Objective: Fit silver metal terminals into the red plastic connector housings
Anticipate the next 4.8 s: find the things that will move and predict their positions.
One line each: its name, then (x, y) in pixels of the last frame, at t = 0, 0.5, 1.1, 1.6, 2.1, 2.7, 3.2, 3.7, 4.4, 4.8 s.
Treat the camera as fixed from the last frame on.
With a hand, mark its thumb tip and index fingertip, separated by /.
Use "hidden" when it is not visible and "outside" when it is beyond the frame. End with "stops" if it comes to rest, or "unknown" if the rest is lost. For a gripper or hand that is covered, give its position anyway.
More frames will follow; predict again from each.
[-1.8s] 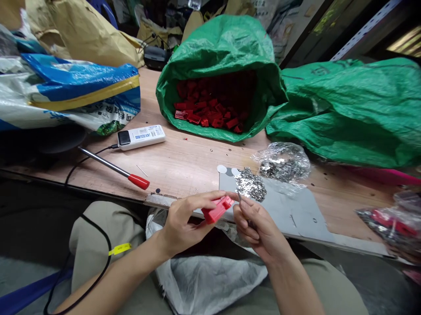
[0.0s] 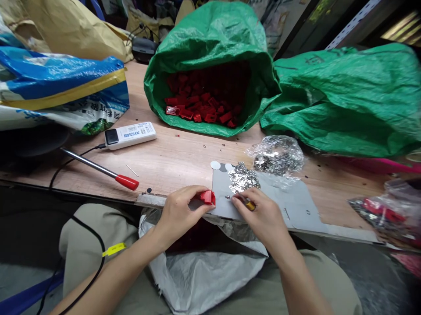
small yellow-handled screwdriver: (246, 202) (230, 198) (226, 197) (225, 195) (225, 206) (232, 210) (232, 208) (229, 207) (232, 209) (225, 206)
right hand: (236, 196)/(236, 201) (220, 195)/(222, 203) (218, 194)/(220, 205) (222, 193)/(218, 191) (227, 206)/(224, 209) (227, 208)/(226, 213) (227, 206)/(226, 210) (226, 207)/(230, 215) stops

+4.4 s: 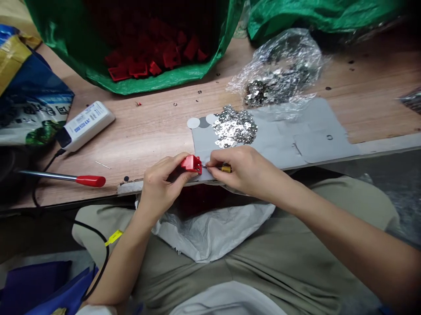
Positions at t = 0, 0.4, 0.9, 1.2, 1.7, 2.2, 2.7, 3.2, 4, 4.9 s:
red plastic connector housing: (192, 164) (193, 164) (191, 164) (167, 158) (160, 168) (150, 161) hidden hidden hidden hidden
red plastic connector housing: hidden hidden hidden hidden hidden hidden hidden (166, 87) (172, 159) (180, 172)
small yellow-handled screwdriver: (220, 168) (212, 168) (212, 166) (214, 160) (175, 171) (161, 164) (211, 61) (190, 86) (261, 96) (204, 148)
left hand: (194, 171)/(192, 158) (195, 171)/(194, 157) (195, 171)/(192, 161) (167, 157)/(164, 150) (150, 156)/(166, 175) (133, 153)/(158, 163) (209, 223)/(198, 203) (161, 164)/(173, 148) (180, 165)/(174, 152) (182, 173)/(182, 164)
right hand: (215, 168)/(214, 174) (214, 167)/(216, 175) (212, 168)/(215, 174) (214, 161)/(205, 146) (179, 176)/(154, 160) (151, 168)/(154, 159) (197, 70)/(205, 61) (174, 94)/(179, 95) (256, 101)/(254, 106) (181, 165)/(185, 148)

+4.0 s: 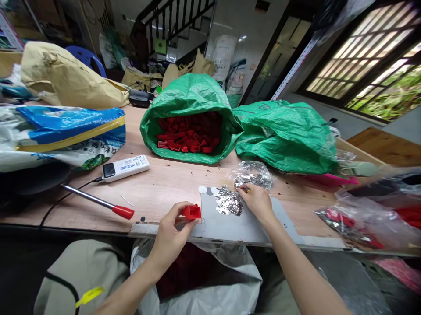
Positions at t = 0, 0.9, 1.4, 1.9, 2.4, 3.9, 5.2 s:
red plastic connector housing: (192, 212) (195, 224) (198, 224) (200, 227) (205, 231) (201, 225) (203, 222)
small yellow-handled screwdriver: (243, 187) (214, 210) (213, 213) (212, 216) (219, 226) (221, 218) (216, 225)
left hand: (197, 218)/(193, 207) (196, 225)/(201, 217) (197, 228)/(200, 216) (199, 230)/(203, 219) (210, 240)/(205, 224) (201, 229)/(202, 218) (204, 229)/(208, 219)
right hand: (240, 189)/(239, 192) (198, 218)/(198, 207) (206, 215)/(209, 227) (206, 217)/(208, 230) (214, 229)/(214, 240) (205, 213)/(210, 223) (216, 225)/(219, 233)

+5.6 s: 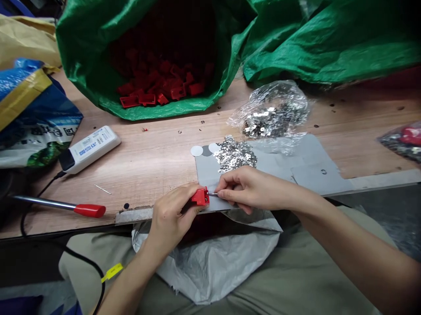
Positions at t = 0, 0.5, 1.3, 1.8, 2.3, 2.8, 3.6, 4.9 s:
red plastic connector housing: (201, 196) (201, 196) (200, 197) (201, 196) (199, 197) (200, 194) (201, 196) (181, 216)
small yellow-handled screwdriver: (216, 194) (225, 192) (216, 194) (213, 195) (218, 200) (219, 193) (214, 193) hidden
left hand: (203, 202)/(204, 190) (203, 202)/(206, 189) (203, 203)/(205, 189) (205, 202)/(205, 188) (204, 205)/(204, 191) (204, 202)/(204, 189) (203, 202)/(205, 190) (179, 201)/(183, 213)
right hand: (218, 196)/(223, 201) (219, 195)/(221, 202) (219, 197)/(222, 203) (219, 195)/(221, 202) (219, 203)/(220, 205) (220, 196)/(217, 200) (222, 195)/(223, 202) (202, 232)/(175, 226)

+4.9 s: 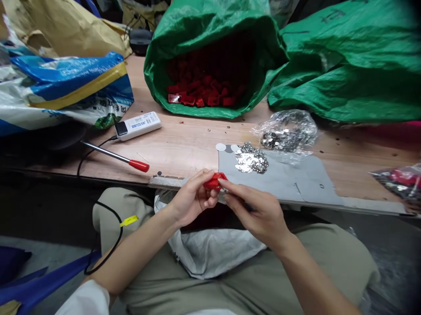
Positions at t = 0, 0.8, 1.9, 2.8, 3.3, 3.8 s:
red plastic connector housing: hidden hidden hidden (220, 173) (218, 181) (216, 178)
small yellow-handled screwdriver: hidden (228, 186) (249, 127) (231, 183) (296, 158) (287, 141)
left hand: (215, 171)/(213, 183) (209, 170)/(213, 180) (217, 229)/(212, 211) (216, 185)/(223, 164) (222, 186)/(220, 176) (222, 183)/(216, 173)
right hand: (227, 196)/(216, 181) (227, 186)/(217, 174) (233, 124)/(235, 121) (222, 179)/(216, 178) (284, 154)/(279, 154) (277, 142)/(277, 143)

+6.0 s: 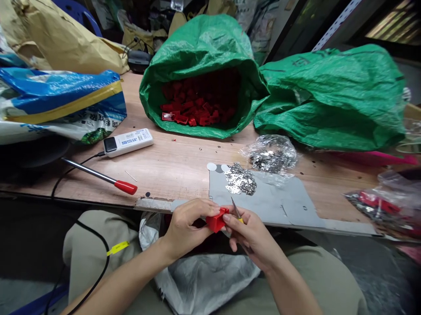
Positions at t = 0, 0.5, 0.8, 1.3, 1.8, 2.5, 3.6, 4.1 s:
red plastic connector housing: (218, 219) (211, 209) (206, 202) (207, 203) (204, 200) (208, 207) (210, 202) (211, 203)
small yellow-handled screwdriver: (237, 213) (238, 207) (241, 190) (237, 192) (232, 194) (223, 208) stops
left hand: (221, 223)/(222, 216) (217, 216)/(210, 204) (210, 206)/(208, 197) (209, 205)/(210, 199) (212, 205)/(201, 199) (206, 206)/(211, 203) (213, 209)/(214, 197) (213, 210)/(215, 198)
right hand: (222, 214)/(221, 218) (222, 201)/(222, 206) (233, 189)/(233, 191) (237, 186)/(239, 193) (214, 189)/(218, 198) (217, 204)/(218, 218) (227, 207)/(231, 213) (228, 209)/(226, 214)

